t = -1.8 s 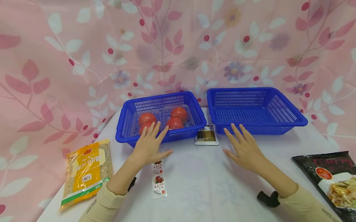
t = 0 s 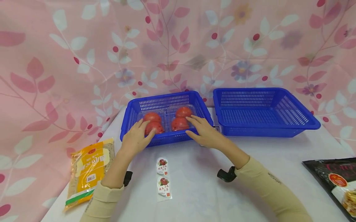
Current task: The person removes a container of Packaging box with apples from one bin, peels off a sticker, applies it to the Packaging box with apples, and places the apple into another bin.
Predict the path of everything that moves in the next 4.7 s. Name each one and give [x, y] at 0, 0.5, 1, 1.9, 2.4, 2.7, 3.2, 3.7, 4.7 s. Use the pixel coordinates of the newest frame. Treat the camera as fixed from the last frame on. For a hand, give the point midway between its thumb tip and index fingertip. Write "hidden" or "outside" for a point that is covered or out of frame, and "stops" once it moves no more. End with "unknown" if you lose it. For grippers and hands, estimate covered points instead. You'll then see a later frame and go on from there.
clear plastic box of apples: [153, 122] [153, 122] [153, 122] [151, 122] [151, 122] [151, 121] [151, 121] [151, 119] [154, 111]
left hand: [151, 126] [145, 122] [142, 119] [143, 120] [143, 120] [144, 119] [145, 118] [146, 117] [150, 107]
right hand: [185, 125] [171, 124] [160, 121] [156, 119] [156, 118] [152, 118] [152, 118] [151, 115] [156, 104]

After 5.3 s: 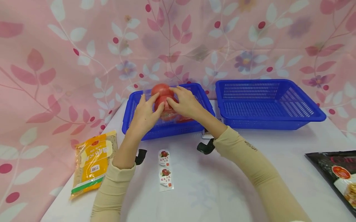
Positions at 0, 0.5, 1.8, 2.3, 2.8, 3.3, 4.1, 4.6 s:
clear plastic box of apples: [163, 101] [175, 102] [205, 125] [215, 137] [218, 151] [217, 155] stops
left hand: [161, 97] [173, 102] [205, 132] [213, 148] [215, 161] [214, 165] stops
right hand: [167, 94] [181, 97] [215, 126] [224, 140] [227, 154] [225, 158] [226, 161] [226, 161]

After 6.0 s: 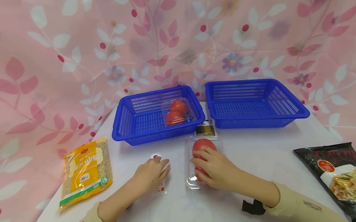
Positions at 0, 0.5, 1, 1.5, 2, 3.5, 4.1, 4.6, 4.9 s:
white fruit sticker: [156, 158] [158, 162] [162, 163] [164, 164] [166, 162] [187, 160] [193, 160] [192, 159] [192, 157]
sticker backing strip with spare label: [160, 186] [158, 176] [158, 178] [161, 179] [164, 176] [180, 173] [185, 170] [184, 166] [183, 169]
left hand: [167, 166] [160, 170] [161, 172] [160, 170] [163, 166] [185, 166] [190, 166] stops
right hand: [192, 168] [183, 175] [176, 179] [176, 178] [177, 175] [191, 157] [195, 158] [195, 158] [195, 155]

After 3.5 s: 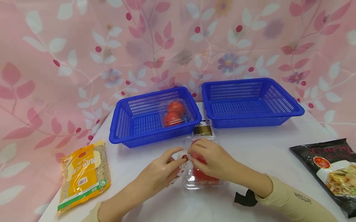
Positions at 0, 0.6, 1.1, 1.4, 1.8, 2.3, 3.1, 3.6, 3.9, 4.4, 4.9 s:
white fruit sticker: [183, 160] [188, 160] [187, 159] [187, 157] [188, 153] [189, 153] [188, 152] [187, 150] [191, 145] [201, 141] [205, 140]
sticker backing strip with spare label: [177, 173] [183, 170] [182, 166] [180, 169] [178, 161] [178, 162] [175, 160] [172, 158] [171, 158] [163, 164] [156, 172]
left hand: [182, 167] [187, 166] [184, 168] [185, 168] [184, 165] [183, 166] [178, 158] [178, 159] [174, 158] [165, 162] [159, 166]
right hand: [188, 158] [192, 158] [192, 158] [192, 155] [193, 151] [194, 149] [195, 148] [195, 148] [199, 143] [208, 137] [211, 138]

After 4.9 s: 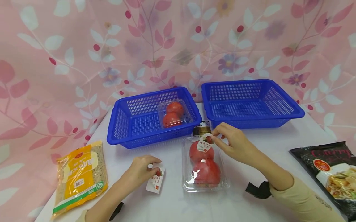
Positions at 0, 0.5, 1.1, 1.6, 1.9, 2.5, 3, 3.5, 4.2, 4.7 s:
white fruit sticker: [205, 142] [207, 145] [207, 150] [205, 154] stops
sticker backing strip with spare label: [156, 176] [153, 176] [153, 169] stops
left hand: [158, 167] [154, 178] [162, 176] [183, 171] [195, 167] [200, 168] [199, 169] [198, 173] stops
right hand: [211, 140] [212, 142] [209, 145] [207, 148] [205, 149] stops

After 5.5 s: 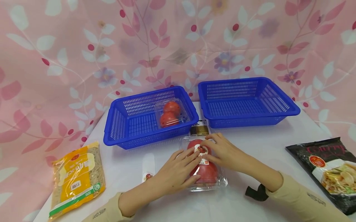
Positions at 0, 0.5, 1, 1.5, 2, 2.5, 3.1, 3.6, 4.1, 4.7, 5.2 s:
clear plastic box of apples: [202, 162] [202, 162] [202, 162] [203, 164] [204, 164] [213, 162] [227, 153] [236, 134] [245, 116] [250, 101] [251, 95]
white fruit sticker: [201, 154] [201, 156] [201, 156] [203, 156] [203, 155] [213, 154] [227, 145] [237, 126] [244, 108] [252, 91] [254, 86]
left hand: [201, 167] [199, 171] [194, 174] [197, 179] [201, 178] [210, 178] [224, 171] [233, 151] [241, 130] [252, 108] [257, 99]
right hand: [201, 152] [201, 156] [202, 158] [206, 161] [207, 165] [216, 163] [228, 156] [237, 136] [244, 119] [250, 99] [253, 90]

